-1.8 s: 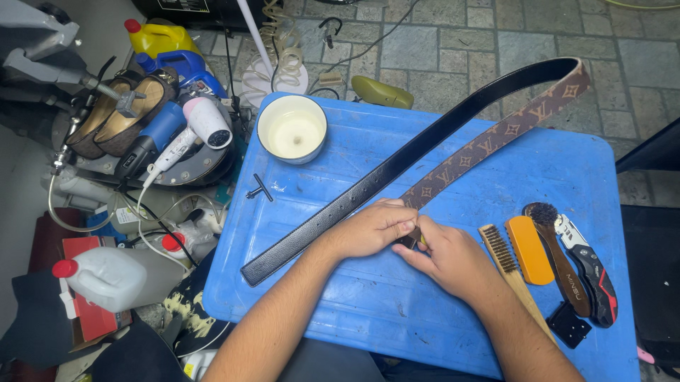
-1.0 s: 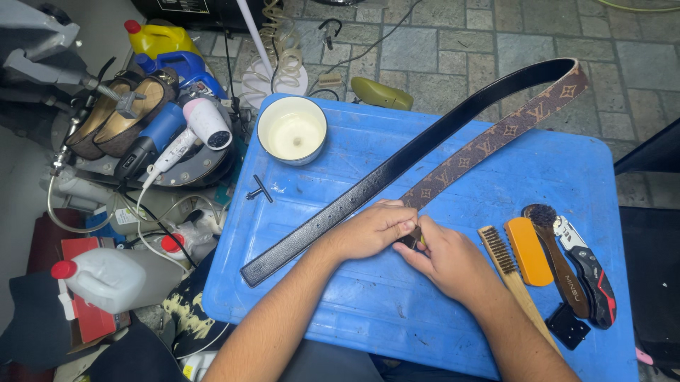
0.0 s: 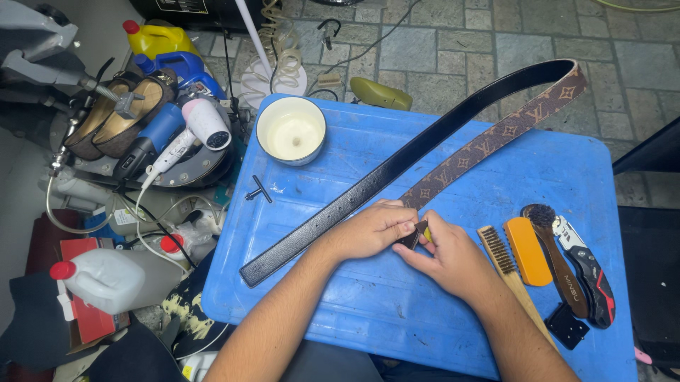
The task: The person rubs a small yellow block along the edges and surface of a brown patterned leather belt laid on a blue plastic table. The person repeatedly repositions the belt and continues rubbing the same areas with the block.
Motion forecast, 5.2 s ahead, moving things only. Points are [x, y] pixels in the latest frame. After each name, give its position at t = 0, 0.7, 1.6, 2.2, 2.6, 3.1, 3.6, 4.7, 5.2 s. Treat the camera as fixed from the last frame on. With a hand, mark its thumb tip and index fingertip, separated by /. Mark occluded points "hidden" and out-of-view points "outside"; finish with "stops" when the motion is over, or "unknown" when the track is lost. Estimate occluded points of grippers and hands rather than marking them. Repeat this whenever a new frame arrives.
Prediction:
small yellow block: [426, 233] [425, 238] [436, 250] [433, 255] [431, 255] [437, 249] [432, 254] [437, 244] [426, 251]
left hand: [413, 228]/[406, 232] [413, 227]/[405, 232] [407, 251]/[411, 241] [407, 255]/[413, 245] [409, 255]/[415, 244] [413, 255]/[413, 246] [412, 255]/[412, 245] [415, 250]/[416, 242] [415, 256]/[414, 247]
right hand: [397, 252]/[420, 233] [397, 251]/[418, 236] [427, 261]/[424, 239] [425, 265]/[418, 241] [422, 262]/[420, 244] [429, 255]/[424, 238] [427, 261]/[422, 240] [436, 249]/[429, 232] [430, 256]/[423, 243]

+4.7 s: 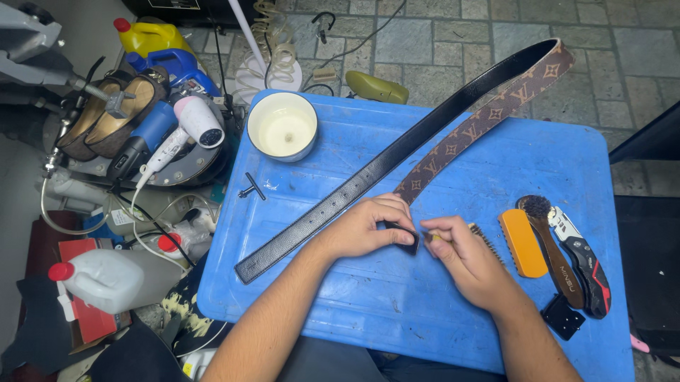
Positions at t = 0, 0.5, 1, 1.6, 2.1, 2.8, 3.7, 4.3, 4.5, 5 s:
brown patterned leather belt: [486, 120] [483, 120] [473, 100] [449, 84] [458, 84] [463, 96] [434, 208] [272, 297] [257, 313] [348, 297]
small yellow block: [432, 238] [422, 245] hidden hidden [409, 220] [460, 182] hidden hidden [509, 381] [467, 301]
left hand: [410, 245]/[411, 236] [410, 250]/[409, 241] [387, 182]/[396, 187] [251, 180]/[272, 177] [269, 190]/[268, 176] [233, 255]/[219, 238] [193, 208]/[198, 210] [295, 174]/[307, 165] [351, 167]/[365, 164] [408, 182]/[426, 173]
right hand: [432, 243]/[425, 226] [426, 250]/[418, 237] [446, 229]/[436, 220] [417, 235]/[421, 219] [396, 215]/[393, 195] [459, 184]/[447, 168] [481, 108]/[469, 98] [521, 321]/[518, 279] [487, 354]/[505, 314] [480, 357]/[478, 333]

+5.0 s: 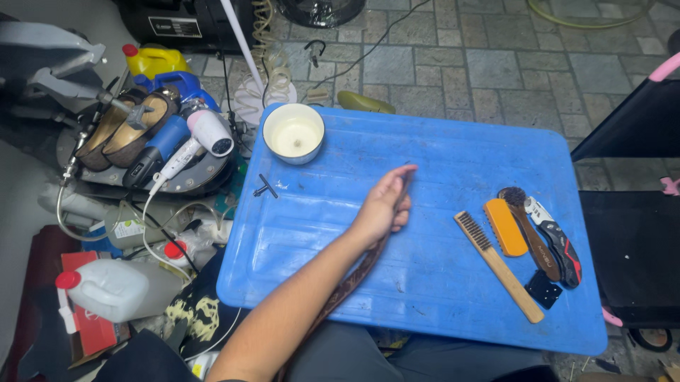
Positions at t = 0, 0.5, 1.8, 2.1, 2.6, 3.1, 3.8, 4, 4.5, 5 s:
brown patterned leather belt: [348, 284] [331, 287] [336, 271] [334, 273] [341, 269] [344, 270] [346, 273] [347, 273] [343, 275] [340, 272]
small yellow block: [455, 286] [406, 196] [400, 199] [407, 198] [418, 196] [408, 221] [403, 227] [393, 230] [422, 207] [412, 200]
left hand: [399, 179]/[414, 172] [385, 192]/[400, 194] [387, 190]/[395, 199] [385, 187]/[393, 195] [379, 184]/[391, 182] [391, 180]/[396, 182] [394, 179]/[395, 185] [393, 180]/[394, 186] [397, 185]/[401, 199] [399, 184]/[404, 199]
right hand: [470, 337]/[467, 316] [408, 201]/[403, 199] [403, 199]/[399, 208] [398, 209]/[394, 216] [405, 201]/[408, 192] [386, 221]/[384, 210] [386, 225]/[383, 212] [386, 230]/[379, 214] [418, 210]/[412, 201] [417, 199]/[408, 207]

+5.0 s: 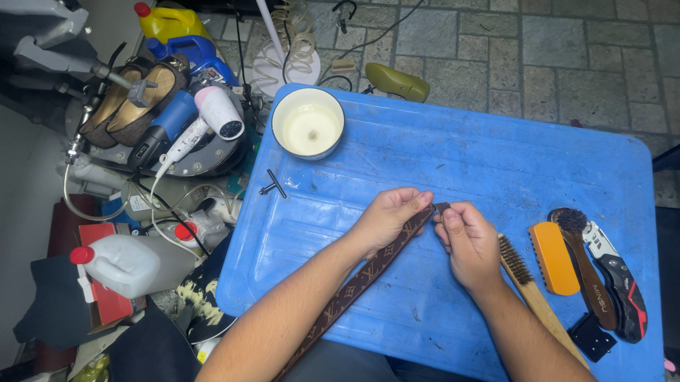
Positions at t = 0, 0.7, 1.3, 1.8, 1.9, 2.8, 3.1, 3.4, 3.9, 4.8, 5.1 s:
brown patterned leather belt: [352, 291] [355, 291] [354, 291] [354, 292] [354, 294] [359, 295] [364, 295] [374, 293] stops
small yellow block: [442, 212] [445, 211] [442, 211] [439, 213] [440, 212] [446, 204] [448, 201] [457, 202] [452, 199] [443, 205] [442, 206]
left hand: [428, 195]/[432, 211] [431, 196]/[430, 215] [430, 197]/[437, 214] [430, 200]/[436, 215] [432, 196]/[436, 213] [430, 188]/[431, 205] [434, 192]/[438, 207] [443, 191]/[446, 207] [439, 191]/[443, 205] stops
right hand: [449, 213]/[436, 219] [451, 212]/[440, 217] [449, 214]/[437, 220] [447, 218]/[434, 222] [440, 222]/[429, 224] [436, 220]/[423, 224] [456, 202]/[443, 209] [463, 200]/[451, 207] [460, 200]/[445, 205] [450, 209]/[436, 217] [449, 209]/[436, 217]

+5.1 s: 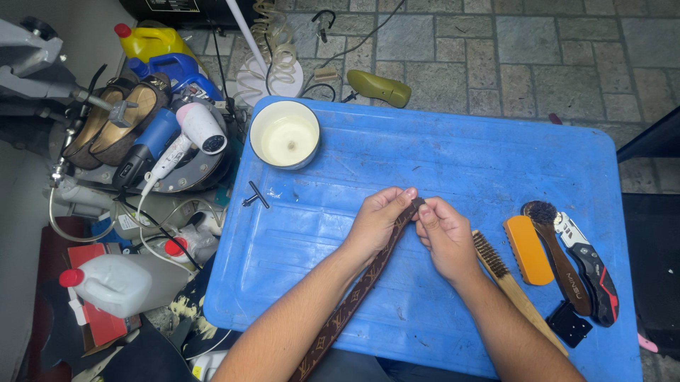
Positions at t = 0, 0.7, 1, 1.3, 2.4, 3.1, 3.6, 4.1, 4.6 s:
small yellow block: [419, 207] [422, 202] [422, 201] [421, 201] [419, 202] [417, 202] [416, 204] [415, 206] [434, 200]
right hand: [424, 209]/[413, 218] [428, 204]/[416, 210] [429, 202]/[415, 207] [427, 204]/[415, 211] [425, 206]/[413, 212] [423, 209]/[411, 213] [413, 220]/[404, 224] [422, 213]/[410, 216] [441, 200]/[428, 208]

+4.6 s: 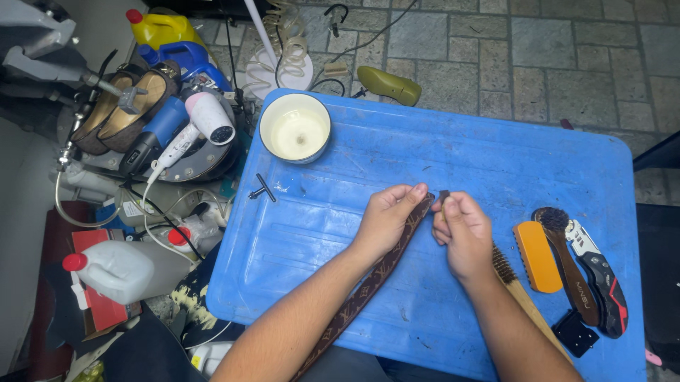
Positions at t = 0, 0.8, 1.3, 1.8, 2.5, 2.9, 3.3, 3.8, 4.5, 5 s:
brown patterned leather belt: [363, 293] [354, 291] [356, 292] [358, 291] [365, 289] [368, 279] [367, 278] [366, 280] [368, 285] [369, 286]
small yellow block: [443, 201] [434, 206] [430, 207] [429, 207] [427, 206] [443, 199] [429, 200] stops
left hand: [423, 188]/[430, 201] [422, 191]/[428, 210] [424, 193]/[427, 213] [423, 190]/[427, 211] [417, 185]/[425, 199] [418, 200]/[415, 191] [414, 192]/[417, 190] stops
right hand: [451, 200]/[437, 209] [439, 210]/[429, 215] [437, 212]/[427, 218] [431, 214]/[421, 219] [434, 210]/[422, 216] [448, 204]/[434, 208] [434, 206]/[424, 209] [429, 209]/[421, 213] stops

